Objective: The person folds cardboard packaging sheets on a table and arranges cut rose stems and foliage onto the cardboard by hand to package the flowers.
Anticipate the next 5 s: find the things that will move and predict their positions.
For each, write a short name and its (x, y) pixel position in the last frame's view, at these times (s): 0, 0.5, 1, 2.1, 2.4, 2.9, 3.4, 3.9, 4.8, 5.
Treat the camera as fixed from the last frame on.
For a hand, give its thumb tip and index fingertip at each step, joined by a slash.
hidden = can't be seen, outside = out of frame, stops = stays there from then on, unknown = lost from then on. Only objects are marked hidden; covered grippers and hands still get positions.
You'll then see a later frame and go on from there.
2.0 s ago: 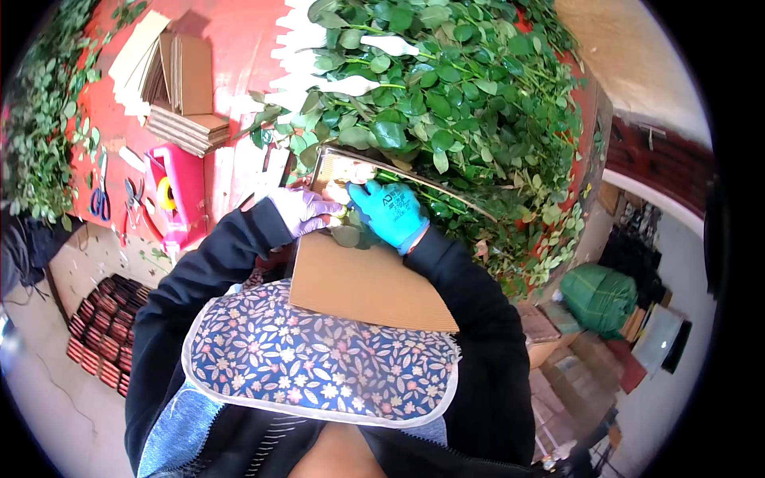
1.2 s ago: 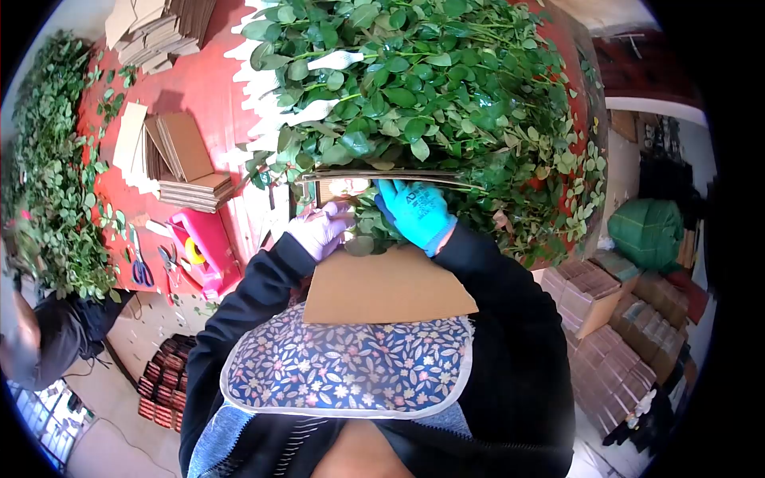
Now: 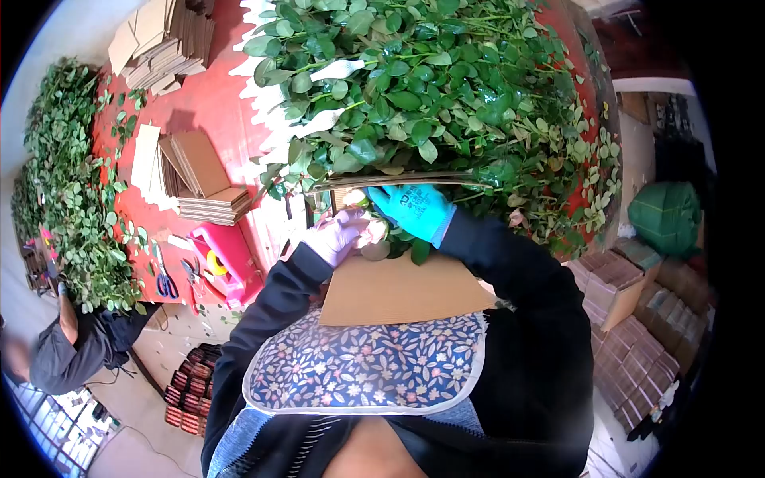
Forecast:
bunch of pale pink roses: (372, 221) (374, 225) (377, 229) (369, 212) (364, 214) (354, 217) (377, 244) hidden hidden hidden
left hand: (352, 242)/(366, 229) (353, 238)/(362, 229) (357, 235)/(364, 227) (352, 238)/(361, 227) (348, 225)/(358, 214) (331, 213)/(340, 211) (362, 230)/(363, 217) (298, 180)/(304, 161) (330, 228)/(326, 220) (334, 226)/(331, 219)
right hand: (391, 198)/(371, 181) (378, 197)/(365, 186) (402, 228)/(393, 215) (388, 195)/(375, 174) (385, 198)/(370, 178) (368, 208)/(360, 184) (377, 219)/(368, 203) (524, 232)/(533, 220) (530, 220)/(532, 209) (539, 235)/(544, 223)

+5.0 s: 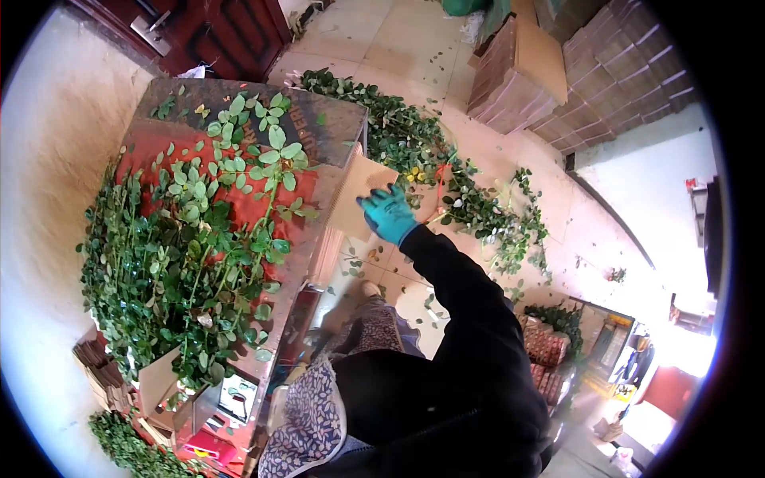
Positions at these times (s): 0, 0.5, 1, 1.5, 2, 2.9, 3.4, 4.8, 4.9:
long corrugated cardboard sheet: (363, 195) (369, 228) (462, 183) (218, 146) (204, 375) (124, 377) (172, 355) (172, 346) (174, 367)
left hand: (264, 385)/(264, 380) (307, 410)/(303, 402) (301, 362)/(299, 355) (263, 371)/(256, 357) (191, 466)/(148, 460) (214, 412)/(214, 405) (225, 403)/(239, 402) (217, 403)/(213, 396) (228, 397)/(226, 391)
right hand: (368, 215)/(360, 198) (406, 214)/(411, 214) (451, 244)/(452, 241) (345, 242)/(336, 231) (205, 258)/(165, 280) (181, 425)/(172, 424) (215, 405)/(192, 392) (231, 391)/(212, 381) (229, 402)/(211, 394)

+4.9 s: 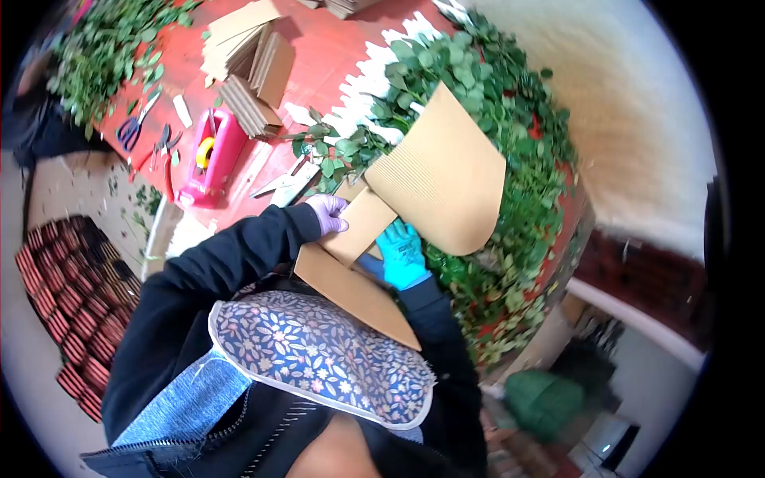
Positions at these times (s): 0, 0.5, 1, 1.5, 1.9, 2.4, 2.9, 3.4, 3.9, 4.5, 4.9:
long corrugated cardboard sheet: (424, 197) (437, 194) (441, 194) (418, 177) (419, 179) (433, 185) (432, 188) (427, 187) (414, 216) stops
bunch of long-stemmed rosebuds: hidden hidden hidden hidden hidden hidden hidden hidden hidden (474, 111) (504, 111)
left hand: (348, 227)/(351, 220) (358, 224)/(346, 218) (353, 224)/(347, 212) (351, 228)/(371, 188) (348, 233)/(367, 194) (350, 236)/(366, 204) (347, 238)/(362, 206) (348, 236)/(367, 205) (350, 239)/(368, 206) (351, 240)/(363, 209) (350, 240)/(360, 212)
right hand: (364, 253)/(372, 224) (362, 247)/(369, 212) (359, 244)/(366, 209) (471, 253)/(456, 237) (463, 211)/(452, 210) (455, 214)/(440, 205) (460, 198)/(446, 190) (487, 187)/(475, 158) (418, 203)/(404, 204) (468, 116)/(475, 105) (491, 109)/(494, 101)

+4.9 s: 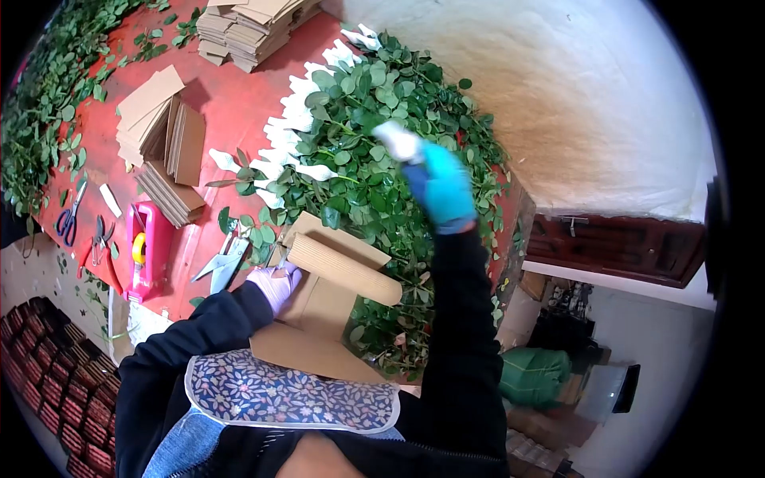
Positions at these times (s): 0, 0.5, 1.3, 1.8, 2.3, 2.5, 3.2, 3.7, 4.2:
bunch of long-stemmed rosebuds: (412, 161) (451, 166) (339, 177) (417, 173) (591, 293) (364, 191) (577, 247) (376, 347) (346, 328)
left hand: (286, 305)/(290, 276) (287, 305)/(293, 274) (286, 300)/(295, 276) (290, 303)/(297, 276) (283, 299)/(292, 278) (284, 304)/(293, 272) (285, 301)/(297, 271) (282, 279)/(298, 267) (285, 304)/(299, 264)
right hand: (398, 162)/(402, 152) (418, 155)/(416, 143) (343, 180)/(343, 151) (419, 173)/(418, 159) (590, 267)/(608, 252) (364, 204)/(371, 196) (536, 264)/(545, 248) (394, 361)/(389, 355) (360, 341)/(353, 336)

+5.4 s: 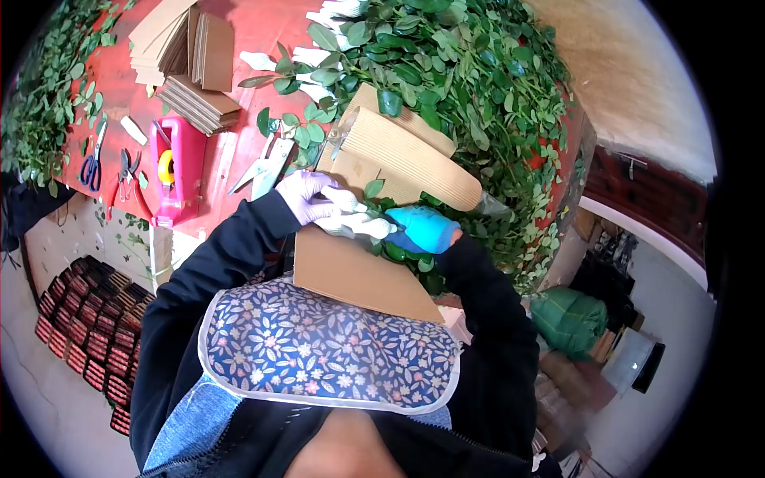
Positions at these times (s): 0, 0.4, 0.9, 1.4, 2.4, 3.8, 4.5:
bunch of long-stemmed rosebuds: (380, 225) (379, 216) (391, 221) (367, 209) (353, 194) (352, 198) (353, 202)
white foam bud sleeve: hidden hidden hidden hidden (338, 157) (284, 165) hidden
white foam bud sleeve: hidden hidden hidden hidden hidden (343, 174) (313, 223)
left hand: (341, 217)/(345, 196) (337, 213)/(324, 183) (333, 210)/(351, 191) (337, 210)/(363, 195) (322, 209)/(346, 188) (281, 142)/(282, 135) (314, 204)/(311, 202)
right hand: (386, 236)/(387, 223) (402, 222)/(400, 210) (417, 230)/(411, 200) (383, 200)/(382, 184) (371, 173)/(375, 166) (375, 194)/(379, 181) (373, 194)/(378, 176)

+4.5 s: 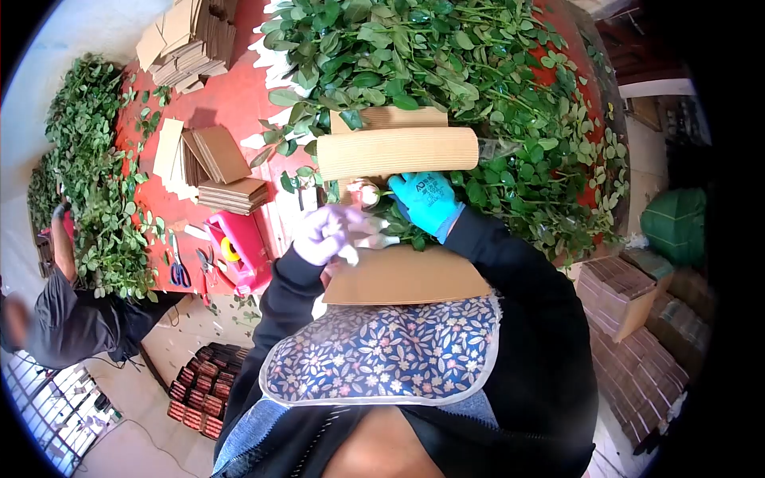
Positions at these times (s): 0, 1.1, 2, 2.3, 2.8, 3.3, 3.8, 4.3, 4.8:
white foam bud sleeve: (374, 225) (374, 225) (323, 233) hidden hidden hidden hidden hidden hidden
white foam bud sleeve: (380, 241) (380, 241) (380, 241) (380, 241) (369, 245) (359, 245) (306, 333) hidden hidden
left hand: (340, 234)/(337, 234) (349, 211)/(344, 217) (309, 239)/(305, 244) (288, 336)/(282, 334) (360, 248)/(348, 246) (340, 251)/(327, 258) (299, 335)/(284, 335) (348, 232)/(348, 226) (357, 220)/(338, 216)
right hand: (400, 199)/(396, 182) (400, 209)/(403, 206) (398, 225)/(404, 221) (385, 235)/(388, 222) (395, 242)/(403, 239) (401, 242)/(403, 240) stops

